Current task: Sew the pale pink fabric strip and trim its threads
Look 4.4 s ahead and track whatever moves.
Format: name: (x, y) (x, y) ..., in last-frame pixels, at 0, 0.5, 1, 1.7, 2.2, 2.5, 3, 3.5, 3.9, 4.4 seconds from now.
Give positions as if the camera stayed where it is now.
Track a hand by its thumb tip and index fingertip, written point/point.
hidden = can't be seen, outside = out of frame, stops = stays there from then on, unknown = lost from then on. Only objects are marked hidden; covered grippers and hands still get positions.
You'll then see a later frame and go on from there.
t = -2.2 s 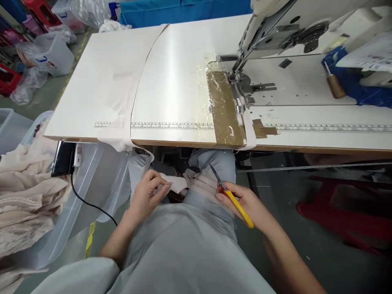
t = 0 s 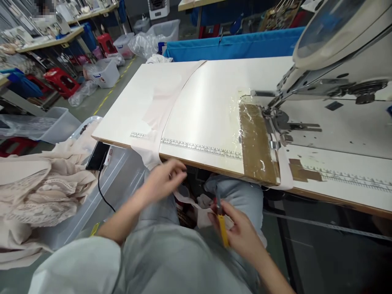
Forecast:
yellow and red handled scissors: (221, 220) (242, 242) (266, 266) (209, 220) (207, 220) (208, 218) (230, 230) (221, 227) (217, 226) (213, 224)
pale pink fabric strip: (153, 127) (153, 146) (181, 137) (185, 140) (185, 140) (186, 139) (182, 137) (147, 128) (151, 128) (150, 129)
left hand: (187, 173)/(186, 171) (152, 131)/(151, 135) (182, 191)/(179, 195) (181, 199)/(179, 206) (182, 201)/(180, 208) (179, 199)/(179, 199) (165, 176)/(166, 181) (183, 207)/(191, 201) (185, 202)/(182, 209) (185, 196)/(182, 207)

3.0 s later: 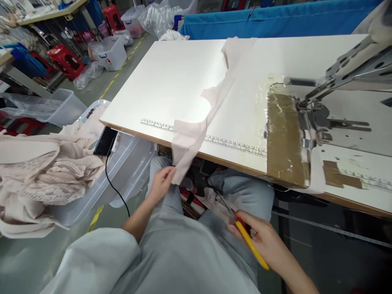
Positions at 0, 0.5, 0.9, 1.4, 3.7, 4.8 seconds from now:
yellow and red handled scissors: (240, 226) (231, 223) (228, 222) (223, 220) (278, 258) (219, 219)
pale pink fabric strip: (196, 127) (160, 114) (165, 114) (163, 115) (199, 132) (200, 134)
left hand: (174, 167)/(175, 172) (195, 201)/(202, 195) (197, 195)/(191, 201) (197, 190)/(191, 200) (195, 191)/(191, 193) (192, 195)/(189, 203)
right hand: (225, 223)/(236, 230) (215, 215)/(225, 224) (211, 219)/(224, 225) (208, 219)/(226, 225) (260, 248)/(260, 249) (206, 217)/(227, 223)

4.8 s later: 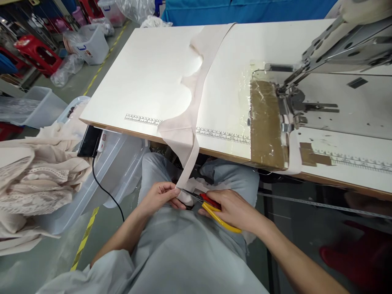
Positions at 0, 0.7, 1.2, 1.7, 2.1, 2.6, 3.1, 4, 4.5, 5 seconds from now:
yellow and red handled scissors: (210, 207) (216, 212) (246, 212) (227, 217) (219, 214) (216, 211) (215, 212) (228, 210) (247, 225) (266, 242)
pale pink fabric strip: (186, 127) (186, 125) (191, 109) (181, 115) (180, 116) (181, 115) (182, 115) (182, 109) (189, 128) (190, 127)
left hand: (182, 188)/(181, 196) (172, 166)/(170, 156) (156, 173)/(156, 172) (194, 194)/(187, 202) (191, 189)/(187, 198) (190, 186)/(186, 196) (190, 187)/(186, 197) (201, 148)/(198, 144) (188, 117)/(186, 122) (186, 185)/(183, 189)
right hand: (198, 207)/(217, 210) (202, 208)/(218, 214) (226, 210)/(236, 217) (210, 215)/(222, 222) (205, 216)/(219, 218) (202, 211)/(220, 213) (202, 209)/(219, 215) (210, 200)/(216, 205) unknown

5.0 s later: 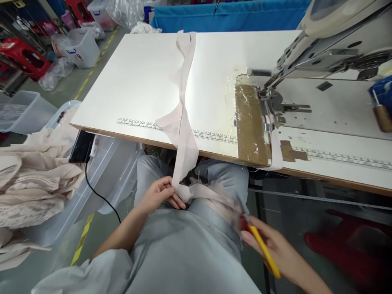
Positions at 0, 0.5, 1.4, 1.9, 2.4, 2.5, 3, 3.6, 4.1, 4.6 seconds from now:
yellow and red handled scissors: (255, 235) (205, 203) (197, 199) (226, 212) (268, 218) (265, 215) (222, 212) (213, 209) (210, 207) (206, 202)
pale pink fabric strip: (181, 129) (179, 128) (178, 127) (179, 127) (156, 101) (144, 103) (147, 109) stops
left hand: (179, 186)/(177, 189) (175, 187)/(174, 193) (170, 186)/(169, 194) (152, 157)/(153, 155) (154, 168)/(154, 171) (157, 178)/(156, 179) (188, 190)/(183, 197) (186, 185)/(180, 191) (184, 184)/(179, 191) (189, 188)/(182, 193)
right hand: (230, 228)/(237, 233) (192, 207)/(210, 205) (187, 200)/(203, 200) (210, 206)/(225, 214) (244, 210)/(249, 215) (241, 210)/(246, 216) (206, 211)/(217, 217) (198, 212)/(216, 212) (196, 207)/(217, 210) (194, 203)/(209, 206)

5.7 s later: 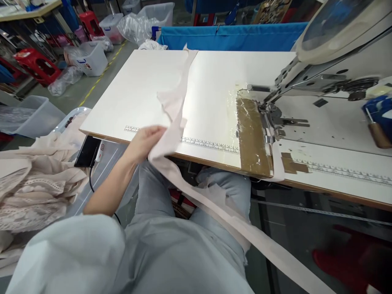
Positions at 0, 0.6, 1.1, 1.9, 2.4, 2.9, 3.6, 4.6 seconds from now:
yellow and red handled scissors: hidden (225, 228) (202, 211) (198, 206) (221, 219) (240, 223) (225, 221) (213, 217)
pale pink fabric strip: (170, 137) (174, 134) (175, 136) (177, 135) (177, 136) (184, 108) (176, 123) (174, 124)
left hand: (168, 132)/(168, 139) (177, 194)/(176, 200) (175, 194)/(176, 202) (174, 193)/(173, 202) (176, 171)/(175, 169) (154, 179)/(152, 182) (191, 197)/(187, 204) (185, 193)/(182, 202)

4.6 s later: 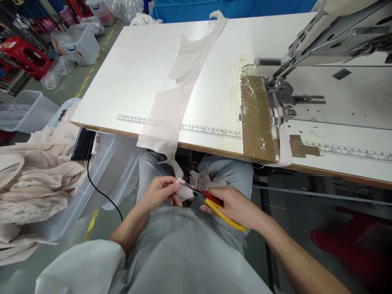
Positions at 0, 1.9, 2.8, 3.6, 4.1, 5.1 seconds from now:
yellow and red handled scissors: (213, 204) (261, 236) (207, 204) (204, 201) (205, 201) (247, 214)
pale pink fabric strip: (170, 110) (176, 120) (178, 124) (177, 125) (180, 122) (178, 126)
left hand: (183, 182)/(180, 191) (179, 185)/(177, 188) (176, 186)/(176, 192) (174, 186)/(175, 193) (168, 176)/(168, 173) (170, 159)/(171, 161)
right hand: (197, 205)/(219, 205) (236, 231)/(241, 234) (193, 207)/(212, 205) (193, 202)/(212, 204) (193, 200)/(211, 204) (226, 209)/(236, 218)

